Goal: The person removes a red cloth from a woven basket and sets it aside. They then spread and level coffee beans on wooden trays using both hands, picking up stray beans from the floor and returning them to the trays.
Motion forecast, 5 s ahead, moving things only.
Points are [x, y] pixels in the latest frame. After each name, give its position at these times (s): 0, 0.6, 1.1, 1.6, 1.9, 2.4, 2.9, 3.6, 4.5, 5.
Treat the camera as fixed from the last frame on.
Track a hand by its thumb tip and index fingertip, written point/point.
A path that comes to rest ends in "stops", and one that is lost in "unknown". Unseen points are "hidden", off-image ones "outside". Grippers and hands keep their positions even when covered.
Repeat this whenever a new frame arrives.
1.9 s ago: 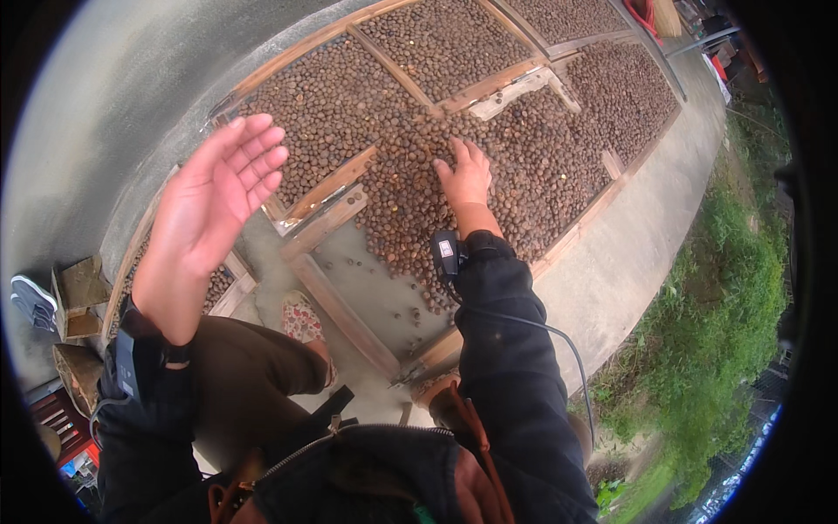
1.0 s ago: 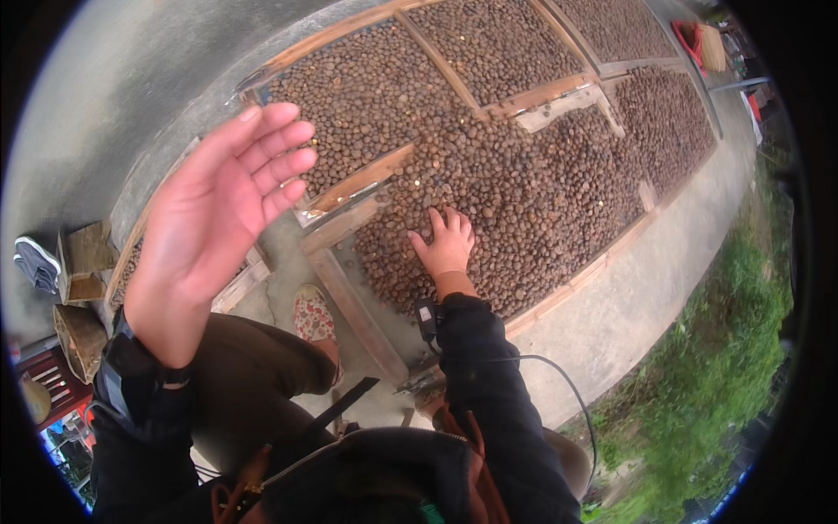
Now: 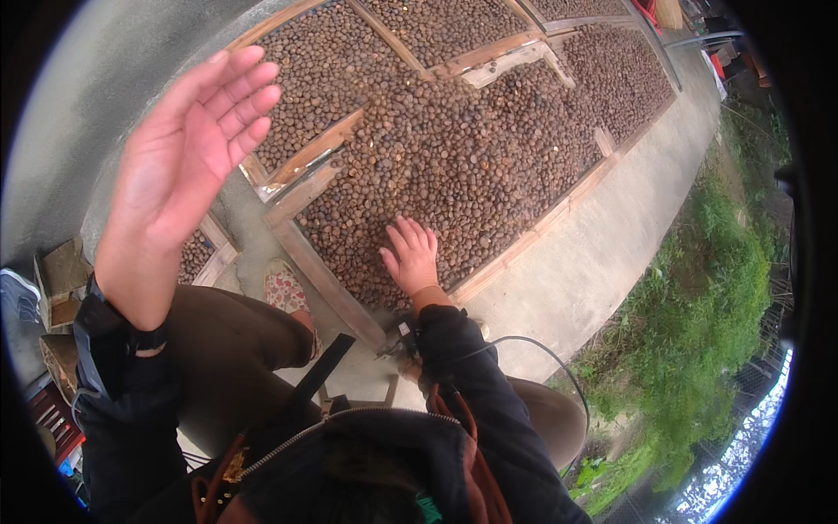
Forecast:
pile of brown coffee beans: [445, 177] [458, 173] [456, 171] [447, 167] [451, 163] [452, 169] [447, 163] [448, 157] [446, 161] [456, 165]
left hand: [210, 60]/[258, 57] [209, 77]/[241, 77] [209, 77]/[243, 76] [198, 77]/[242, 78] [178, 83]/[222, 80] [179, 68]/[220, 61] [159, 77]/[205, 66] [160, 85]/[200, 77] [197, 75]/[231, 77] [234, 66]/[257, 72]
right hand: [388, 246]/[395, 223] [460, 192]/[493, 183] [401, 200]/[431, 175] [370, 199]/[383, 178] [366, 146]/[373, 129] [320, 294]/[318, 274] [319, 237]/[321, 224] [341, 173]/[347, 166] [429, 142]/[437, 119] [485, 136]/[493, 115]

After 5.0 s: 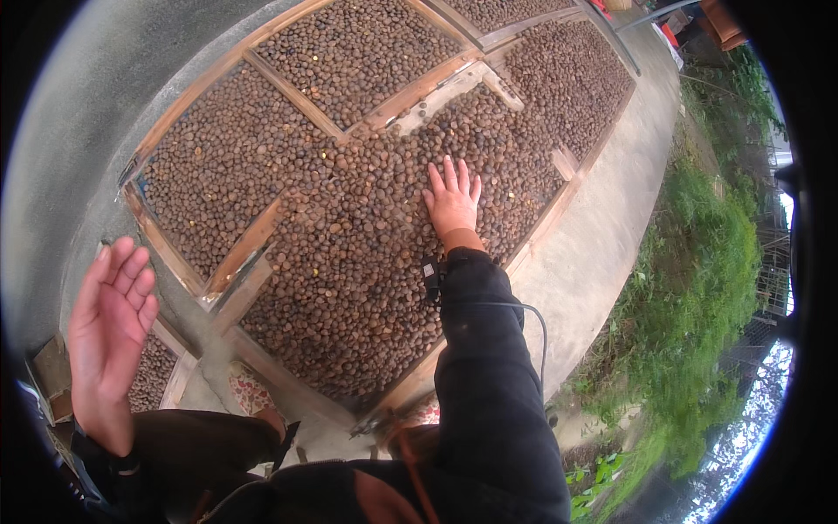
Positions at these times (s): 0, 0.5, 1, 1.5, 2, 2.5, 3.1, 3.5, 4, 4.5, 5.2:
pile of brown coffee beans: [397, 232] [413, 227] [405, 221] [415, 220] [422, 215] [412, 220] [395, 236] [391, 245] [388, 242] [386, 256] [390, 257]
left hand: [104, 251]/[130, 242] [135, 228]/[157, 223] [112, 258]/[130, 246] [137, 234]/[155, 226] [157, 225]/[178, 219] [139, 244]/[163, 234] [96, 278]/[123, 261] [83, 307]/[119, 284] [39, 366]/[56, 327] [63, 378]/[87, 341] [305, 336]/[315, 309]
right hand: [425, 193]/[431, 166] [465, 180]/[499, 163] [449, 151]/[481, 133] [418, 195]/[429, 163] [374, 272]/[371, 229] [364, 205]/[371, 172] [424, 193]/[431, 171] [323, 282]/[328, 247] [316, 318]/[311, 283] [355, 354]/[352, 325] [378, 357]/[384, 333]

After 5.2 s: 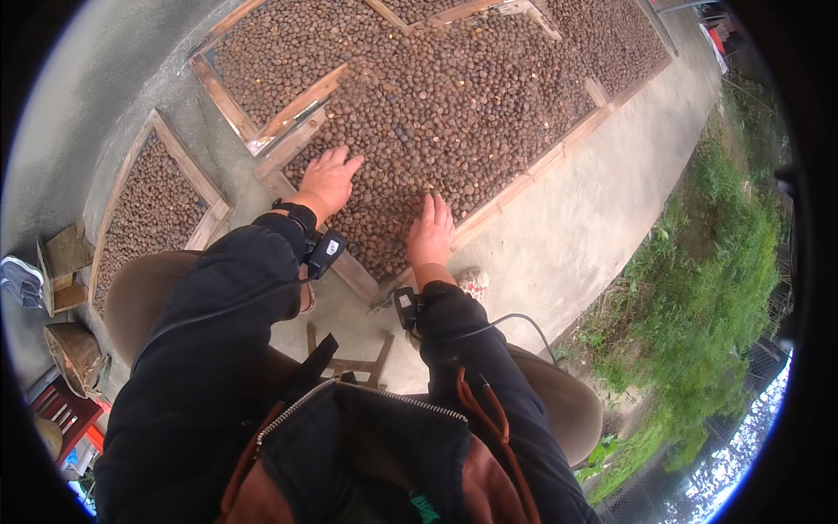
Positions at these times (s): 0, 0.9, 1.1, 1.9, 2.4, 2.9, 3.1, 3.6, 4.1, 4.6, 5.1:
pile of brown coffee beans: [439, 121] [440, 118] [443, 118] [446, 119] [443, 119] [452, 118] [454, 112] [454, 110] [451, 113] [441, 123] [445, 111]
left hand: [346, 183]/[361, 159] [361, 198]/[390, 181] [351, 190]/[376, 171] [375, 196]/[387, 168] [379, 191]/[377, 155] [375, 194]/[369, 160] stops
right hand: [412, 223]/[422, 197] [411, 218]/[406, 196] [411, 215]/[407, 200] [471, 118]/[491, 103] [474, 46]/[491, 30] [504, 58]/[514, 45] [523, 68]/[533, 59] [545, 83]/[552, 74] [508, 41]/[533, 37] [499, 32]/[518, 29] [470, 39]/[488, 28]

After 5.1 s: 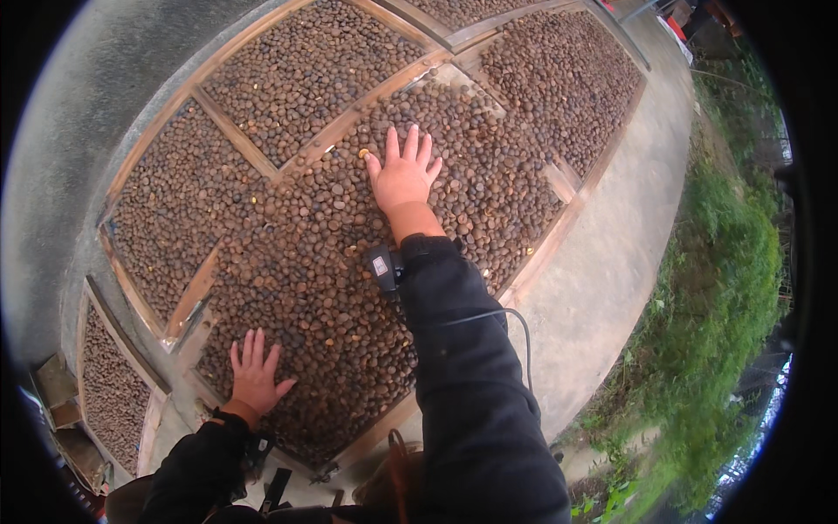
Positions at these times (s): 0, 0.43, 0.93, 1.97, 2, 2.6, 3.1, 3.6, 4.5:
pile of brown coffee beans: [364, 253] [373, 251] [361, 255] [364, 271] [362, 272] [348, 280] [352, 289] stops
left hand: [290, 381]/[275, 347] [290, 381]/[276, 346] [293, 381]/[278, 344] [297, 373]/[289, 342] [294, 371]/[289, 341] [250, 375]/[239, 353] [200, 352]/[206, 343] [222, 355]/[213, 349] [219, 322]/[211, 309]
right hand: [370, 157]/[395, 129] [412, 177]/[418, 148] [361, 264]/[373, 215] [299, 324]/[289, 287] [307, 326]/[299, 288] [332, 361]/[339, 323] [412, 404]/[459, 365] [384, 411]/[409, 395] [395, 402]/[418, 412]

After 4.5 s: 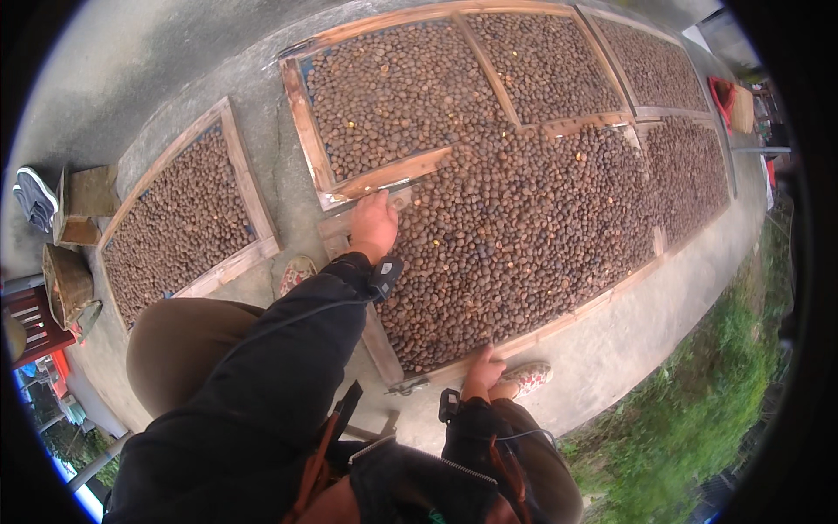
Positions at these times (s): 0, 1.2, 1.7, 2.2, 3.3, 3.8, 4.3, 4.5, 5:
left hand: [391, 207]/[386, 193] [391, 212]/[389, 190] [389, 208]/[387, 193] [391, 209]/[389, 197] [386, 204]/[385, 197] [380, 206]/[375, 204] [383, 202]/[375, 205] [382, 202]/[375, 205] [342, 223]/[319, 222]

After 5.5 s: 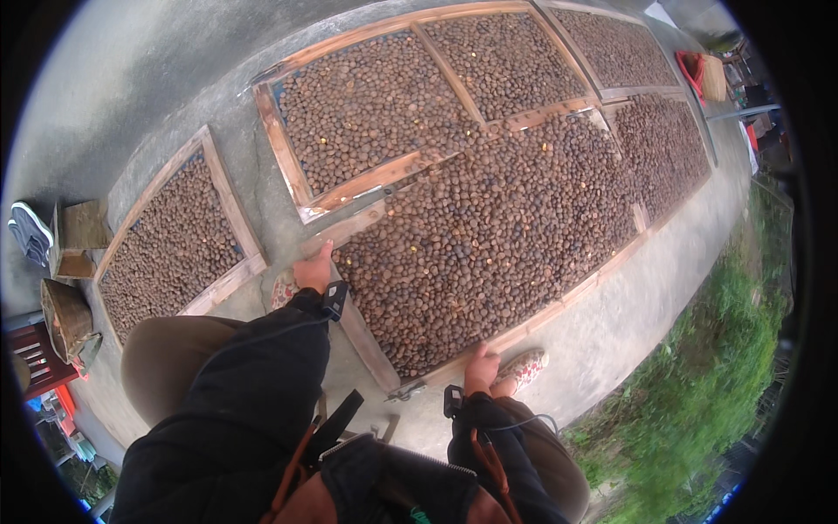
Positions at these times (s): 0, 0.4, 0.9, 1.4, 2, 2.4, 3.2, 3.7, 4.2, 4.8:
pile of brown coffee beans: [491, 236] [494, 235] [497, 235] [501, 234] [501, 233] [506, 234] [497, 235] [498, 232] [505, 235] [516, 230]
left hand: [330, 243]/[307, 264] [349, 210]/[333, 206] [442, 194]/[444, 172] [487, 196]/[495, 172] [480, 166]/[484, 148] [502, 202]/[512, 181] [478, 206]/[480, 188] [409, 195]/[404, 184] [416, 201]/[412, 186] [415, 204]/[410, 186]
right hand: [483, 340]/[489, 356] [490, 338]/[494, 354] [523, 313]/[538, 319] [532, 302]/[547, 307] [529, 300]/[548, 299] [525, 293]/[545, 293] [513, 249]/[532, 245] [494, 238]/[511, 227] [462, 183]/[461, 169] [477, 133]/[484, 122]

